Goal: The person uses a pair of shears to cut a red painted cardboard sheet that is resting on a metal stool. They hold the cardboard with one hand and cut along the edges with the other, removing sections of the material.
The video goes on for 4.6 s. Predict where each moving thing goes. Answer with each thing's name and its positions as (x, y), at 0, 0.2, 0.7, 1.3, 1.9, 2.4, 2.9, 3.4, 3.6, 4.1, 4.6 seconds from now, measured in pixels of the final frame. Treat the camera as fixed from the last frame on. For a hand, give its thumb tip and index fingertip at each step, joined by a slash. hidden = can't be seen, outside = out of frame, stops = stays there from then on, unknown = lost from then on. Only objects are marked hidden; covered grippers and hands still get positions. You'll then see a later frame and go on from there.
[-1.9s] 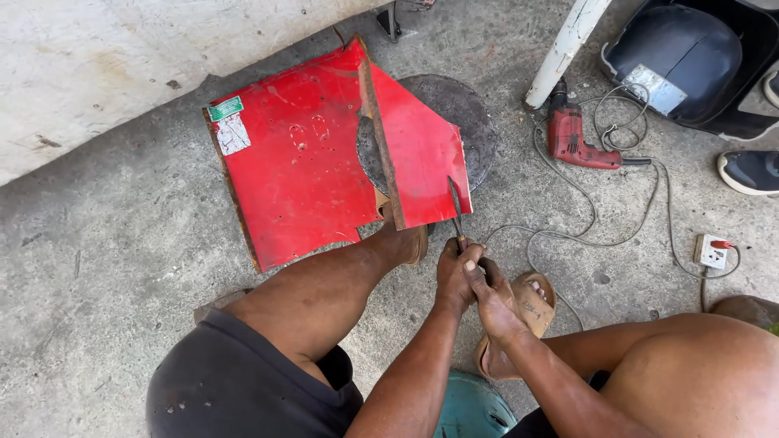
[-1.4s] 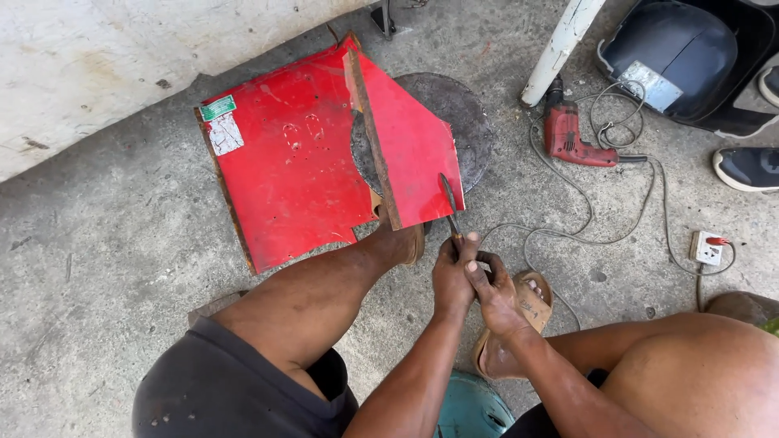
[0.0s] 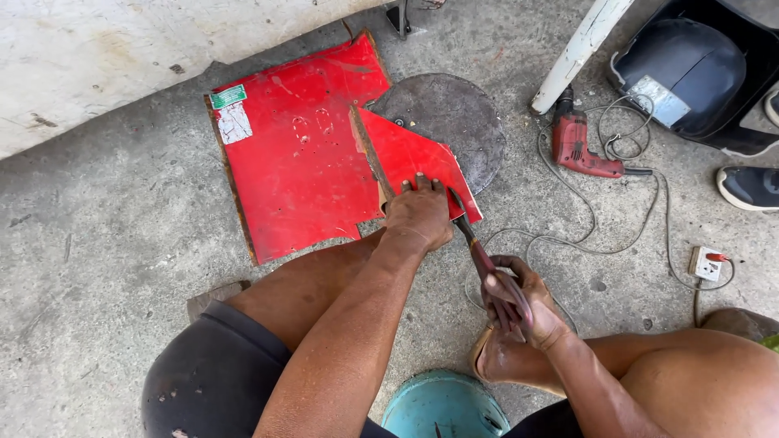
metal shears with dark red handles: (480, 253) (479, 250) (483, 249) (479, 249) (477, 249) (470, 248) (474, 243) (474, 243) (479, 242) (476, 244) (477, 232)
left hand: (441, 224)/(435, 183) (441, 224)/(436, 189) (443, 223)/(441, 184) (442, 227)/(443, 190) (458, 230)/(465, 219) (485, 250)/(472, 239) (505, 249)/(486, 247) (467, 252)/(462, 248) (479, 249)/(455, 203) (441, 227)/(431, 183) (438, 215)/(439, 187)
right hand: (487, 280)/(488, 264) (489, 248)/(477, 235) (500, 262)/(476, 269) (477, 274)/(475, 268) (471, 276)/(472, 272) (494, 273)/(479, 263) (471, 270)/(477, 254) (487, 273)/(481, 262) (503, 264)/(490, 255) (485, 272)/(487, 255) (480, 246)/(473, 253)

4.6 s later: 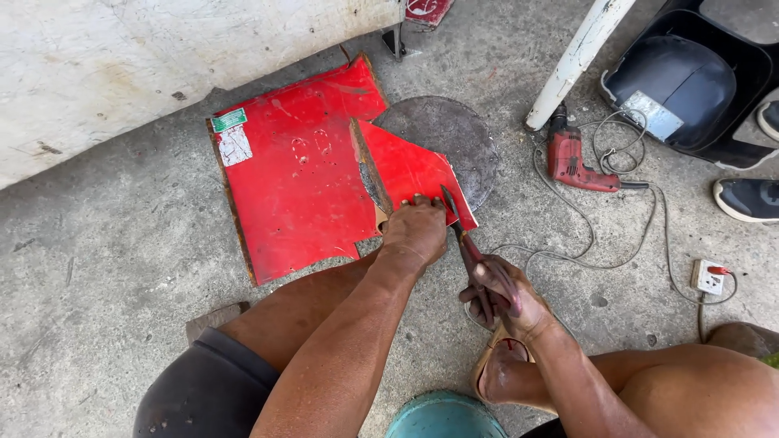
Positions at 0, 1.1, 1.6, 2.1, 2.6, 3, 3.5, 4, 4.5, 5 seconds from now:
small angular red cardboard piece: (409, 173) (416, 173) (426, 171) (420, 181) (421, 172) (420, 171) (420, 170) (420, 176) stops
left hand: (435, 234)/(435, 206) (486, 267)/(472, 257) (490, 263)/(481, 271) (472, 274)/(456, 243) (433, 236)/(430, 196) (434, 241)/(429, 197) (436, 242)/(435, 196) (484, 266)/(445, 260) (493, 259)/(483, 256) (402, 215)/(418, 226)
right hand: (475, 266)/(469, 273) (505, 280)/(475, 274) (468, 277)/(462, 279) (485, 286)/(481, 278) (500, 299)/(487, 271) (470, 290)/(477, 262) (464, 285)/(474, 271) (468, 288)/(468, 274) (492, 273)/(462, 274) (475, 270)/(470, 277)

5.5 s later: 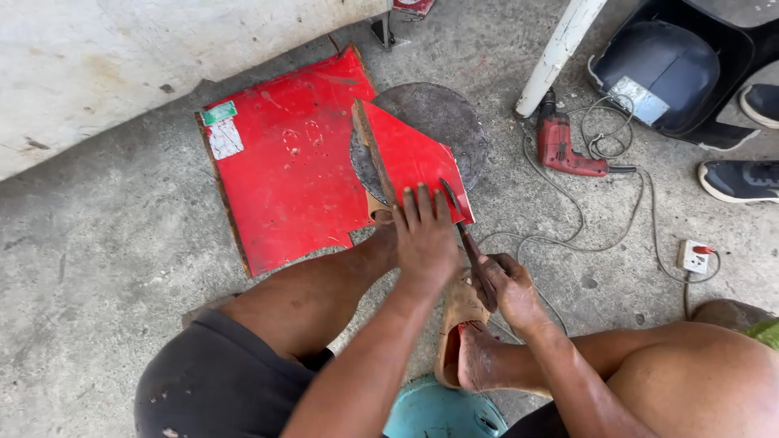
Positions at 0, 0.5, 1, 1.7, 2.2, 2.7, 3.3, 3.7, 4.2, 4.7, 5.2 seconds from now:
metal shears with dark red handles: (471, 247) (471, 250) (468, 241) (464, 237) (468, 236) (469, 235) (469, 236) (470, 236) (461, 234) stops
left hand: (449, 245)/(440, 195) (427, 219)/(435, 207) (434, 220)/(431, 214) (479, 254)/(469, 253) (486, 238)/(479, 241) (490, 230)/(482, 242) (421, 214)/(417, 209) (477, 199)/(449, 208) (487, 239)/(481, 244) (492, 236)/(488, 246) (470, 233)/(467, 246)
right hand: (477, 260)/(472, 266) (473, 263)/(476, 252) (468, 262)/(475, 242) (467, 253)/(466, 250) (511, 245)/(475, 246) (484, 246)/(466, 245) (478, 257)/(469, 244) (469, 258)/(464, 247) (469, 257)/(465, 254) (472, 245)/(466, 252) (480, 253)/(474, 262)

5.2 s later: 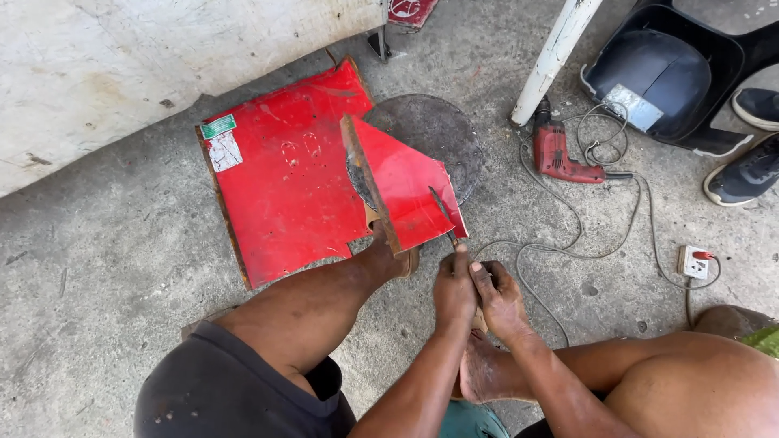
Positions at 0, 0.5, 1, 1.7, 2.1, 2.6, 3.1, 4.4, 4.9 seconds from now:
left hand: (466, 244)/(464, 256) (425, 254)/(415, 216) (407, 241)/(408, 237) (422, 246)/(420, 232) (467, 262)/(437, 262) (476, 272)/(462, 257) (484, 265)/(456, 250) (404, 236)/(408, 234) (412, 248)/(414, 241)
right hand: (476, 263)/(471, 272) (482, 291)/(476, 262) (452, 284)/(460, 258) (436, 284)/(448, 272) (445, 285)/(450, 275) (482, 272)/(471, 276) (472, 261)/(457, 278) (471, 293)/(463, 259) (448, 275)/(460, 258)

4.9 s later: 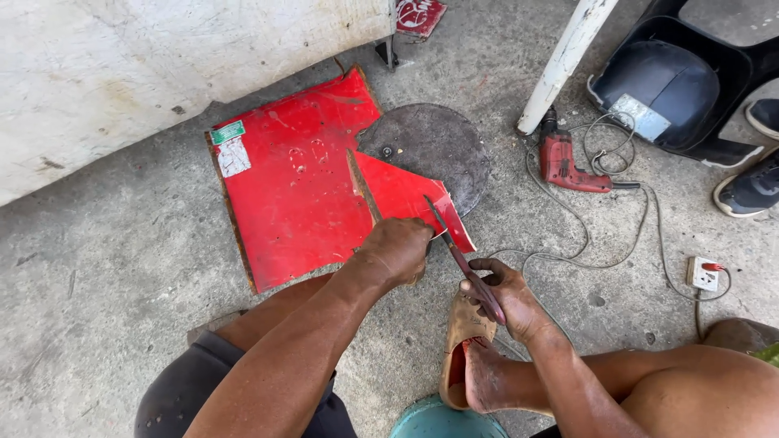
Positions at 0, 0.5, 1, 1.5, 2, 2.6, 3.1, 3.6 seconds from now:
left hand: (419, 256)/(422, 249) (479, 263)/(454, 276) (489, 269)/(473, 267) (481, 269)/(470, 268) (482, 281)/(466, 245) (418, 252)/(420, 241) (439, 243)/(430, 246) (442, 240)/(437, 239)
right hand: (456, 284)/(467, 267) (466, 284)/(466, 274) (505, 272)/(476, 274) (471, 268)/(465, 274) (498, 265)/(477, 266) (462, 291)/(475, 264) (451, 282)/(462, 266) (453, 281)/(462, 273)

